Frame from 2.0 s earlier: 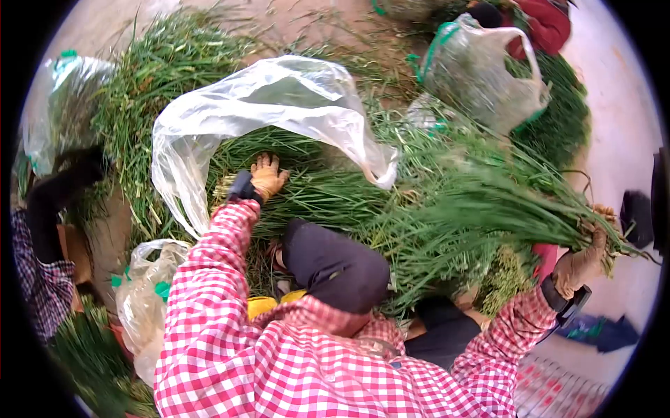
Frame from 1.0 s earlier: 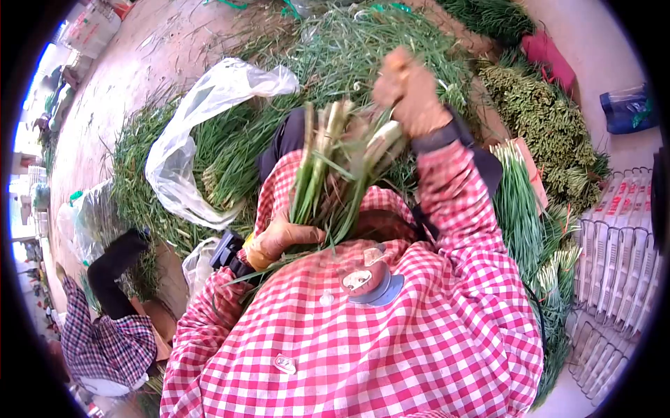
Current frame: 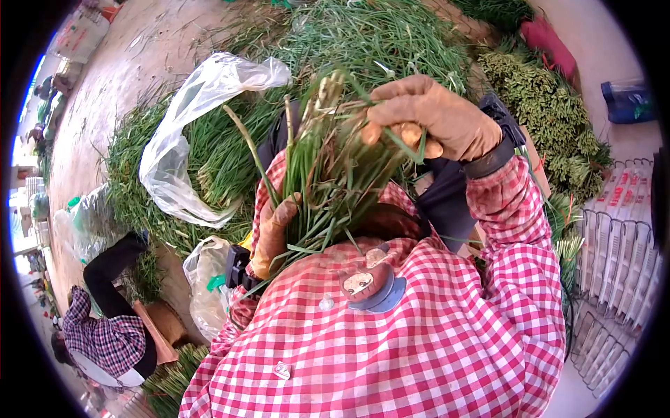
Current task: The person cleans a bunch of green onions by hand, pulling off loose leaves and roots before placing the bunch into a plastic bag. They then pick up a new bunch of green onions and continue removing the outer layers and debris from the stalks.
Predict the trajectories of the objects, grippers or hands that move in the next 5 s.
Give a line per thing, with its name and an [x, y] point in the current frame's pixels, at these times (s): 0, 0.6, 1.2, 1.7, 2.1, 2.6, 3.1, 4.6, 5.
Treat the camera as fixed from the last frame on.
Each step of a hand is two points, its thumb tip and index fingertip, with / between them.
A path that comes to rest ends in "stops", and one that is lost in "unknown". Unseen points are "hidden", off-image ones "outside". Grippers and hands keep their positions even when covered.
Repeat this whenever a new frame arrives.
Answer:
bunch of green onions: [330, 172] [321, 165] [319, 162] [296, 186] [279, 179] [285, 167] [281, 181] [312, 186] [314, 187]
left hand: [290, 204]/[295, 176] [285, 235]/[282, 215] [260, 191]/[288, 173] [231, 223]/[260, 200] [245, 207]/[272, 188] [270, 215]/[279, 186] [253, 205]/[269, 188] [275, 206]/[290, 189] [241, 197]/[282, 173]
right hand: [376, 113]/[372, 130] [405, 122]/[416, 85] [367, 107]/[377, 95] [433, 30]/[445, 36] [323, 156]/[318, 120] [356, 58]/[355, 48] [343, 102]/[338, 97] [284, 108]/[275, 88] outside/[342, 2]

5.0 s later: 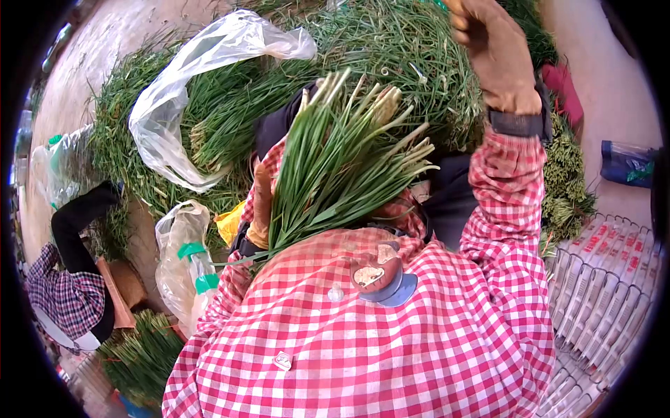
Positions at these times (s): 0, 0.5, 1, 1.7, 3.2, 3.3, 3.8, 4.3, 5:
bunch of green onions: [330, 172] [321, 158] [313, 150] [317, 163] [297, 153] [299, 157] [310, 166] [300, 171] [376, 147]
left hand: [251, 166]/[297, 150] [249, 174]/[295, 150] [230, 178]/[294, 155] [227, 184]/[287, 151] [212, 197]/[259, 171] [214, 195]/[261, 169] [223, 191]/[277, 156] [242, 187]/[278, 157] [285, 160]/[290, 98]
right hand: [453, 4]/[440, 6] [344, 182]/[348, 184] [304, 203]/[329, 195] [354, 110]/[364, 102] [349, 141]/[359, 131] [357, 141]/[361, 134] [401, 106]/[393, 98] [435, 95]/[437, 97] [345, 111]/[325, 110]

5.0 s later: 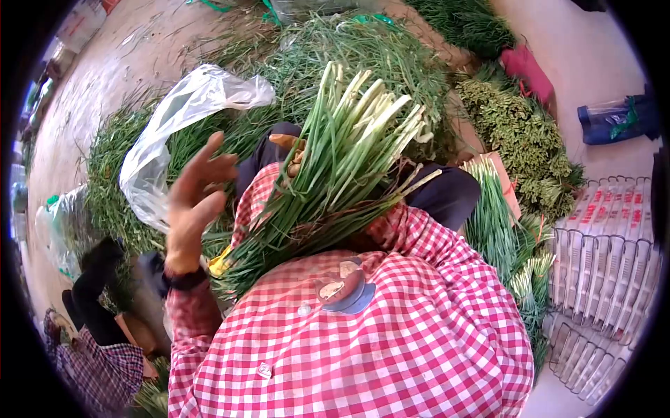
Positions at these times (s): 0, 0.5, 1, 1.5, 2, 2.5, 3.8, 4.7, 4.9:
bunch of green onions: [330, 178] [298, 180] [281, 190] [286, 176] [303, 193] [318, 204] [314, 205] hidden hidden
left hand: [237, 208]/[239, 154] [283, 229]/[281, 188] [267, 230]/[274, 216] [276, 236]/[278, 218] [293, 248]/[292, 222] [302, 271]/[296, 225] [283, 269]/[286, 230] unknown
right hand: [294, 152]/[281, 153] [390, 38]/[372, 39] [308, 139]/[303, 129] [307, 62]/[309, 23] [310, 163]/[323, 138] [361, 101]/[367, 67] [308, 128]/[302, 144] outside [330, 146]/[322, 104]

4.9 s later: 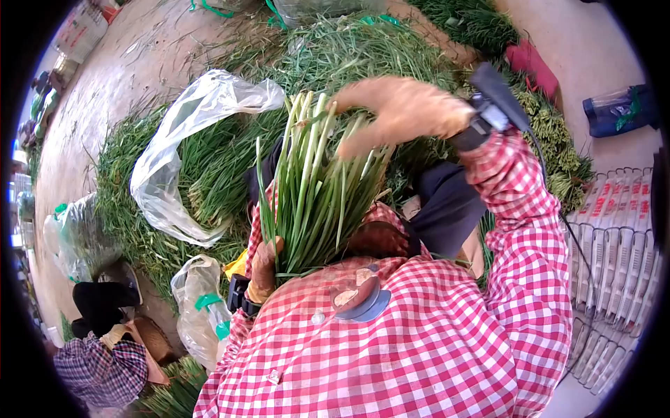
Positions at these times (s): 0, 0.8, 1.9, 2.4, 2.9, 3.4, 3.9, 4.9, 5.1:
bunch of green onions: hidden [308, 198] [315, 194] [315, 202] [308, 208] [298, 193] [292, 207] [299, 200] [300, 196]
right hand: [350, 145]/[339, 103] [363, 167]/[349, 131] [377, 81]/[382, 77] [343, 102]/[328, 110] [307, 171]/[320, 160] [401, 94]/[403, 71] [360, 180]/[356, 173] [376, 45]/[366, 47] [356, 93]/[349, 78]

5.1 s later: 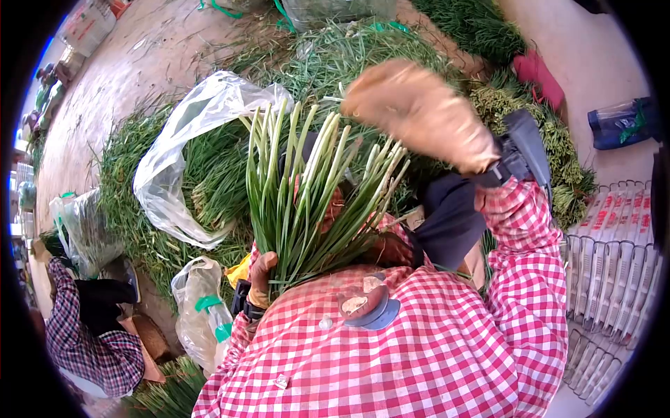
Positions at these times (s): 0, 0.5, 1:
bunch of green onions: [306, 204] [308, 211] [274, 207]
left hand: [267, 250]/[287, 238] [263, 247]/[286, 234] [226, 246]/[255, 215]
right hand: [369, 106]/[362, 89] [338, 176]/[339, 165] [397, 135]/[399, 127]

